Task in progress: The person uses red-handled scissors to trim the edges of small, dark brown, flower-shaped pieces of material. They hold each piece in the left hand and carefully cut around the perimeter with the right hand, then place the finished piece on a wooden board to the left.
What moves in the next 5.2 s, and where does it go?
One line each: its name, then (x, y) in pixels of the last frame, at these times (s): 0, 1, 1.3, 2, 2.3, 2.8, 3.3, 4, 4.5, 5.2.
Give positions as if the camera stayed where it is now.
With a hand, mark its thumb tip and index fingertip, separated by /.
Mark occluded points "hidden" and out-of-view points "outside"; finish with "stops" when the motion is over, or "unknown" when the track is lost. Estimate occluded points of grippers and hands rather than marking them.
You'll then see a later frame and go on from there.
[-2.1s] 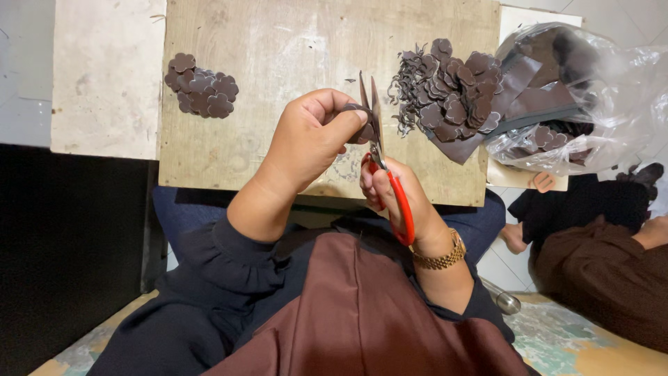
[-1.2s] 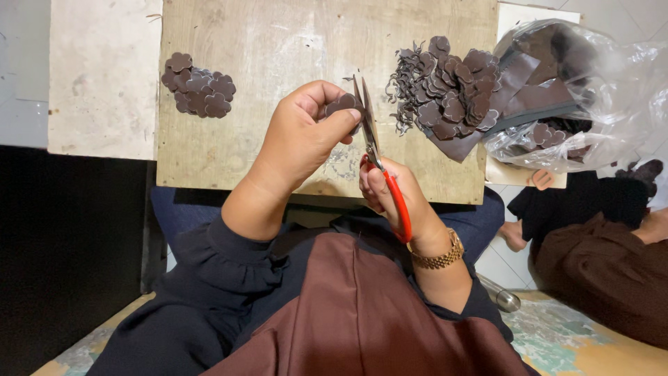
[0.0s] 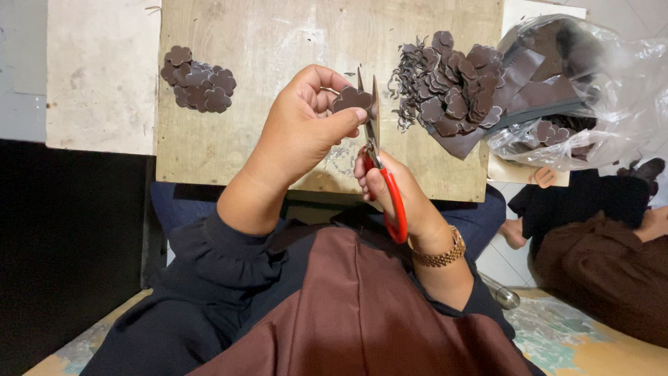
dark brown flower-shaped piece: (352, 104) (353, 107) (351, 109) (353, 111) (359, 119) (359, 120) (360, 122) (364, 127) (366, 129) (367, 135)
left hand: (359, 111)/(350, 89) (355, 115)/(342, 90) (353, 118)/(338, 90) (353, 117)/(339, 91) (358, 126)/(343, 99) (359, 126)/(342, 102) (358, 127)/(342, 104) (364, 132)/(347, 114) (364, 136)/(351, 114) (365, 139)/(361, 133)
right hand: (369, 172)/(358, 176) (374, 174)/(365, 185) (375, 179)/(365, 190) (374, 178)/(366, 192) (375, 182)/(359, 187) (375, 181)/(362, 189) (376, 180)/(366, 191) (376, 179)/(364, 184) (377, 185)/(356, 175) (380, 186)/(355, 177)

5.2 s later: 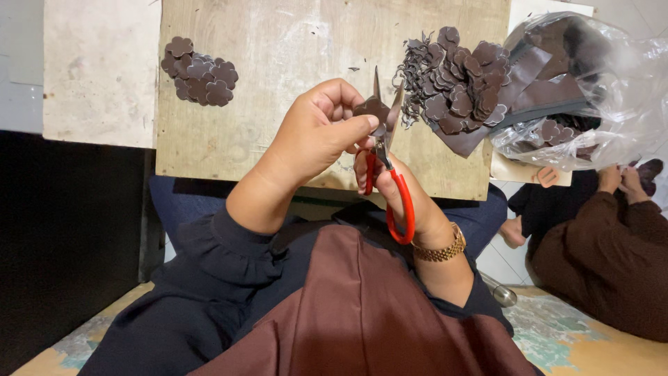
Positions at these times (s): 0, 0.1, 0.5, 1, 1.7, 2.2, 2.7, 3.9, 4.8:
dark brown flower-shaped piece: (372, 115) (373, 120) (375, 133) (378, 136) (380, 138) (380, 138) (378, 137) (369, 135) (364, 134)
left hand: (368, 120)/(364, 113) (373, 123)/(370, 119) (378, 134)/(375, 133) (375, 136)/(376, 140) (379, 140)/(379, 138) (381, 137)/(379, 137) (379, 136)/(379, 133) (370, 131)/(372, 132) (369, 133)/(370, 134)
right hand: (385, 176)/(355, 166) (385, 173)/(357, 169) (387, 168)/(366, 172) (391, 168)/(365, 163) (391, 162)/(373, 163) (386, 161)/(375, 168) (386, 160)/(376, 169) (382, 162)/(378, 172) (381, 165)/(372, 173)

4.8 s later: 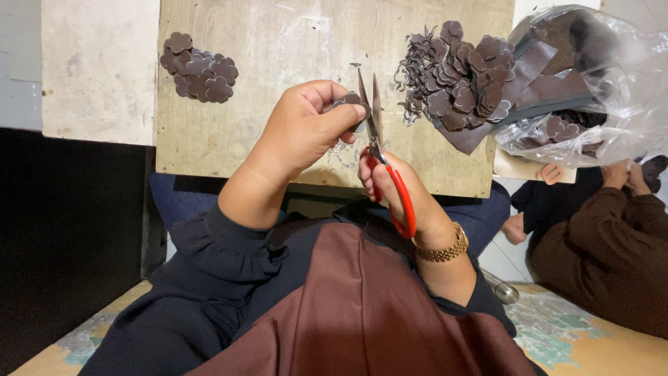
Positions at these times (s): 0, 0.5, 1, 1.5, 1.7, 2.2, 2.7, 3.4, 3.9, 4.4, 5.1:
dark brown flower-shaped piece: (351, 111) (350, 110) (355, 103) (359, 91) (360, 93) (359, 100) (360, 104) (356, 108) (357, 109) (360, 115) (369, 118)
left hand: (359, 109)/(360, 111) (359, 109)/(360, 111) (361, 110)/(358, 95) (359, 100)/(360, 79) (362, 100)/(360, 81) (360, 108)/(358, 89) (362, 110)/(360, 96) (358, 113)/(356, 98) (360, 113)/(355, 98) (363, 119)/(358, 114) (370, 122)/(365, 119)
right hand: (378, 166)/(364, 178) (378, 165)/(373, 183) (371, 161)/(367, 168) (366, 167)/(363, 169) (375, 168)/(357, 169) (383, 170)/(358, 164) (381, 170)/(364, 181) (381, 173)/(359, 178) (383, 170)/(365, 182) (385, 174)/(360, 180) (392, 177)/(360, 181)

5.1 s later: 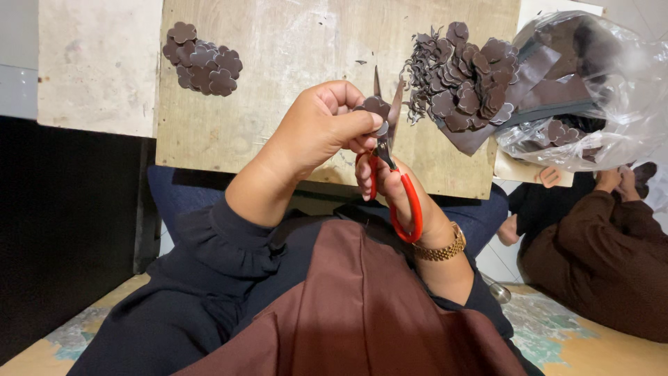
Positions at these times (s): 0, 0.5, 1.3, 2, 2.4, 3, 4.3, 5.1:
dark brown flower-shaped piece: (374, 115) (378, 118) (379, 117) (383, 121) (386, 119) (386, 117) (361, 109) (360, 112)
left hand: (375, 119)/(370, 115) (378, 121)/(373, 120) (378, 117)/(379, 116) (381, 122)/(382, 123) (385, 123)/(379, 124) (384, 119)/(378, 118) (366, 103)/(367, 107) (368, 107)/(369, 113)
right hand: (396, 174)/(363, 178) (406, 180)/(358, 177) (399, 177)/(362, 174) (402, 176)/(360, 164) (399, 164)/(368, 159) (394, 161)/(371, 169) (385, 169)/(354, 163) (382, 169)/(357, 163)

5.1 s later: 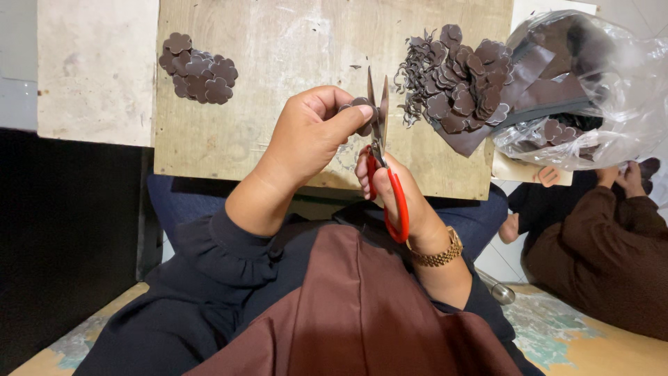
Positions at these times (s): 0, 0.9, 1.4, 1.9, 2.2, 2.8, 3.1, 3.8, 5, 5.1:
left hand: (366, 110)/(367, 116) (360, 107)/(360, 111) (361, 107)/(359, 106) (362, 116)/(358, 103) (362, 115)/(358, 103) (360, 118)/(349, 84) (362, 113)/(351, 77) (363, 117)/(350, 81) stops
right hand: (382, 171)/(357, 166) (379, 171)/(366, 183) (378, 167)/(367, 183) (378, 168)/(363, 181) (378, 169)/(366, 184) (378, 174)/(357, 178) (379, 170)/(364, 180) (379, 180)/(357, 182) stops

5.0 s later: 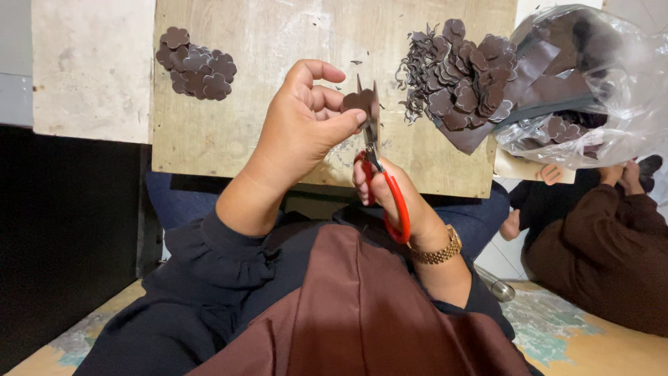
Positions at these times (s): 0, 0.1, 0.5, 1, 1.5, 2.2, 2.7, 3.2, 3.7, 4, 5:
red-handled scissors: (373, 158) (374, 158) (374, 156) (376, 156) (383, 154) (384, 156) (387, 154) (388, 152) (389, 150) (389, 148) (380, 151)
dark brown flower-shaped piece: (358, 107) (361, 108) (361, 107) (365, 110) (371, 110) (375, 115) (375, 117) (380, 121) (382, 118) (379, 114) (360, 108)
left hand: (359, 115)/(341, 77) (362, 117)/(344, 79) (362, 116)/(342, 79) (365, 119)/(348, 83) (371, 116)/(360, 96) (370, 116)/(366, 111) (373, 120)/(369, 115) (377, 125)/(373, 127) (382, 123)/(375, 126) (377, 120)/(372, 119) (359, 109)/(358, 108)
right hand: (380, 178)/(359, 183) (378, 181)/(359, 182) (380, 177)/(363, 183) (381, 180)/(356, 177) (390, 174)/(362, 177) (395, 184)/(355, 181) (393, 174)/(360, 166) (393, 168)/(366, 174) (387, 161)/(368, 172) (387, 159)/(369, 173) (379, 162)/(370, 180)

